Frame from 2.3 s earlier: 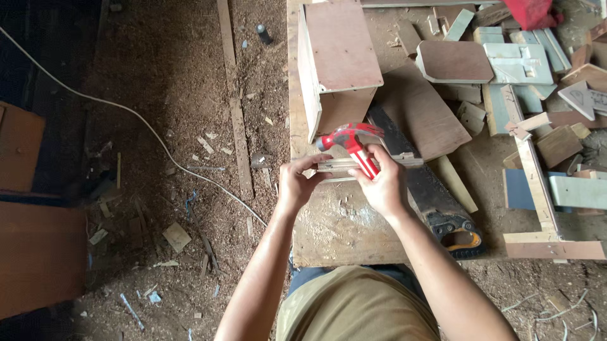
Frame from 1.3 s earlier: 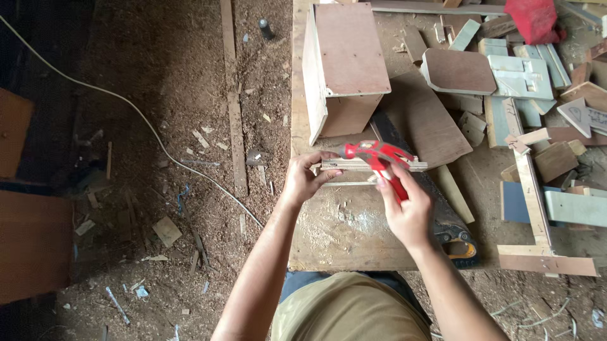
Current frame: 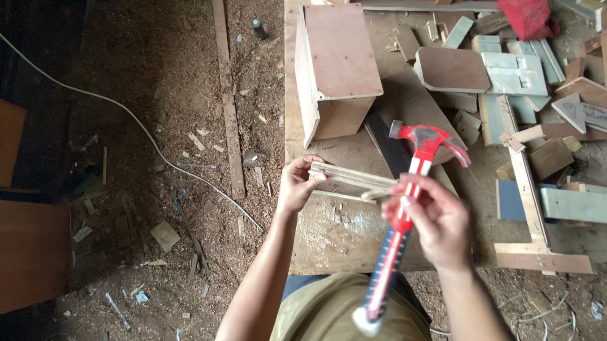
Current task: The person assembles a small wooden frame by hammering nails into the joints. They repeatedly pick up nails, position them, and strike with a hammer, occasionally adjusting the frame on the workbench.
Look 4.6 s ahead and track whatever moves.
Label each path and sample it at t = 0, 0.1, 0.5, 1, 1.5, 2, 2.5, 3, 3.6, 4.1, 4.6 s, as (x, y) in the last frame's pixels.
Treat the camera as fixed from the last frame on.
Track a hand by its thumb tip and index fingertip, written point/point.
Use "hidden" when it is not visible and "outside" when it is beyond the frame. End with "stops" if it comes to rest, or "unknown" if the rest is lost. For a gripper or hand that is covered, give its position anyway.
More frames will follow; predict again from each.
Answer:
red claw hammer with stars-and-stripes handle: (403, 216) (382, 212) (385, 138) (376, 172) (331, 157) (341, 137) (346, 130) (351, 130) (370, 162) (361, 161) (430, 145)
small wooden frame: (353, 182) (350, 184) (341, 194) (334, 195) (345, 201) (344, 207) (347, 208) (350, 207) (353, 200) (348, 205) (367, 208)
left hand: (327, 177)/(324, 163) (327, 180)/(323, 167) (324, 194)/(322, 181) (296, 181)/(319, 178) (298, 184)/(315, 185) (301, 184)/(313, 185) (300, 185)/(312, 191) (303, 183)/(315, 187) (309, 176)/(320, 180) (310, 178)/(320, 184) (311, 182)/(322, 186)
right hand: (403, 200)/(398, 178) (406, 198)/(395, 173) (373, 175)/(370, 164) (357, 172)/(361, 178) (311, 158)/(315, 163) (331, 127)/(334, 149) (344, 100)/(339, 127) (350, 98)/(346, 124) (356, 165)/(353, 175) (336, 162)/(342, 173) (429, 122)/(423, 144)

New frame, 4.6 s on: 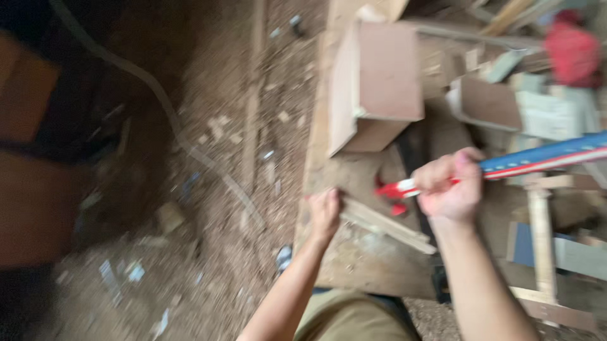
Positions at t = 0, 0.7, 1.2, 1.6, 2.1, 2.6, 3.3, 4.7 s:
red claw hammer with stars-and-stripes handle: (465, 176) (455, 204) (426, 255) (429, 255) outside (572, 244) (557, 236) (573, 245)
small wooden frame: (381, 225) (372, 215) (348, 250) (352, 251) (293, 213) stops
left hand: (329, 193)/(339, 198) (342, 208)/(340, 194) (332, 205)/(333, 206) (369, 220)/(359, 200) (542, 248)/(540, 246) (513, 214)/(514, 208) (496, 189)/(491, 191) (559, 235)/(554, 228)
right hand: (467, 153)/(456, 174) (417, 194)/(438, 210) (422, 237)/(416, 251) (422, 250)/(422, 255) (594, 272)/(592, 270) (568, 225)/(564, 234) (551, 222)/(549, 232) (561, 235)/(564, 238)

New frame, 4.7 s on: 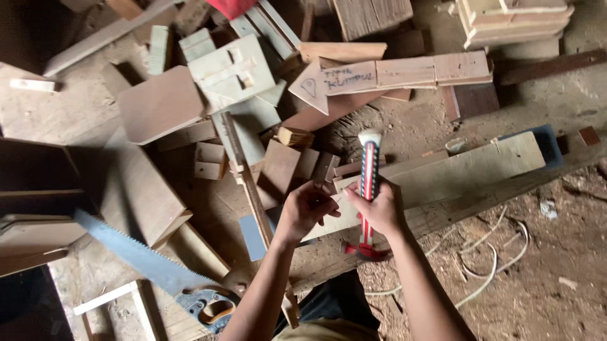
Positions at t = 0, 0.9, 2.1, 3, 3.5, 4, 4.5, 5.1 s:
red claw hammer with stars-and-stripes handle: (367, 196) outside (106, 313) (79, 330) (85, 325) (85, 326) (88, 322) (91, 322)
small wooden frame: (116, 313) (116, 313) (82, 335) outside outside outside outside outside
small metal nail: (334, 195) (153, 326) (108, 333) (104, 320) (110, 315) (111, 315) (81, 329) outside
left hand: (334, 203)/(330, 195) (153, 328)/(148, 330) (110, 335)/outside (104, 322)/(102, 324) (108, 317)/(107, 320) (109, 316)/(108, 320) (83, 329)/(83, 331) outside
right hand: (348, 193)/(357, 193) outside/(123, 332) (101, 326)/(103, 309) (74, 337)/(69, 326) (81, 333)/(79, 326) (80, 334)/(77, 326) (83, 329)/(86, 324) (86, 325)/(84, 318)

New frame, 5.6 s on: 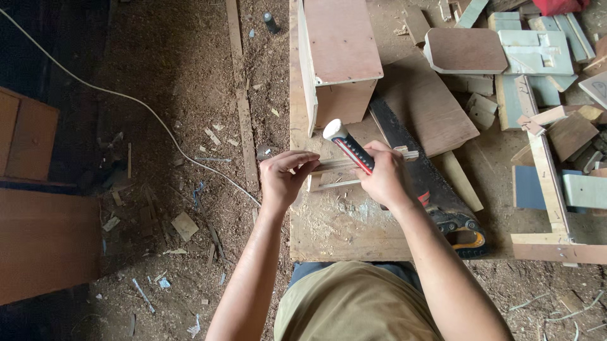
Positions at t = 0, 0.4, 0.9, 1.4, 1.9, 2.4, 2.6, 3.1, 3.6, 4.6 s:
red claw hammer with stars-and-stripes handle: (367, 166) (367, 167) (367, 165) (394, 190) (383, 221) (352, 199) (337, 182) (336, 179) (336, 179) (346, 188)
small wooden frame: (350, 170) (350, 170) (350, 169) (358, 166) (362, 167) (362, 164) (360, 159) (358, 158) (359, 158) (362, 162)
right hand: (353, 171)/(359, 164) (354, 171)/(359, 163) (353, 171)/(358, 163) (361, 196)/(371, 169) (368, 233)/(368, 225) (329, 200)/(334, 176) (321, 183)/(325, 171) (319, 175)/(327, 171) (318, 174)/(326, 170) (326, 184)/(331, 175)

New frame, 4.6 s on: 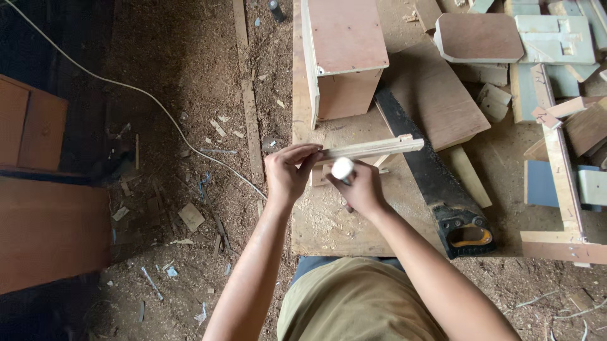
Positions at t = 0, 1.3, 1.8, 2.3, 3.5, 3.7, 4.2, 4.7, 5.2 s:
red claw hammer with stars-and-stripes handle: (348, 182) (396, 209) (377, 185) (382, 188) (377, 194) (383, 190) (344, 162) (346, 156) (346, 150)
small wooden frame: (364, 155) (356, 172) (361, 167) (361, 166) (361, 169) (360, 171) (353, 171) (351, 168) (351, 165)
small metal nail: (321, 152) (319, 165) (318, 164) (321, 163) hidden hidden hidden hidden hidden
left hand: (317, 152)/(318, 149) (315, 164)/(316, 158) (317, 164)/(316, 159) (320, 166)/(319, 160) (326, 179)/(319, 167) (328, 180)/(320, 163) (325, 185)/(318, 160) (322, 176)/(319, 155) (320, 173)/(318, 153)
right hand: (328, 178)/(332, 168) (386, 227)/(388, 191) (380, 201)/(378, 163) (384, 200)/(384, 170) (378, 209)/(379, 180) (377, 200)/(377, 179) (337, 174)/(342, 164) (336, 172)/(346, 157) (337, 167)/(345, 152)

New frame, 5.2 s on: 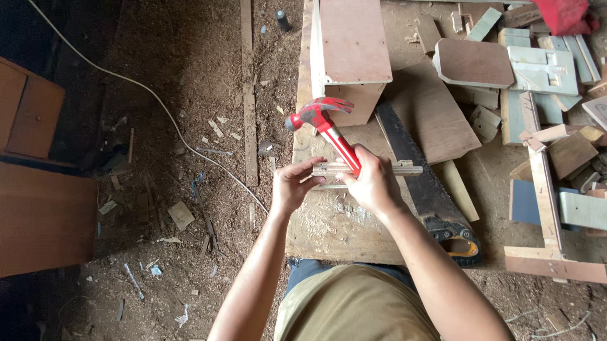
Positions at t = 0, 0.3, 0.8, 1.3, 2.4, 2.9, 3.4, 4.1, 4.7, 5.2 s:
red claw hammer with stars-and-stripes handle: (350, 159) (348, 159) (363, 172) (388, 192) (345, 157) (343, 158) (338, 161) (343, 157) (352, 157) (380, 188)
left hand: (322, 179)/(322, 160) (324, 180)/(322, 159) (332, 181)/(326, 167) (328, 176)/(316, 164) (334, 178)/(323, 168) (333, 176)/(326, 165) (328, 169)/(325, 162) (327, 171)/(327, 168) (329, 169)/(327, 170) (326, 171)/(324, 174)
right hand: (340, 174)/(349, 161) (338, 175)/(348, 162) (349, 170)/(355, 160) (363, 184)/(368, 166) (324, 168)/(332, 157) (326, 165)/(330, 151) (326, 163)/(326, 150) (325, 163)/(334, 156) (334, 162)/(339, 160) (364, 184)/(368, 159)

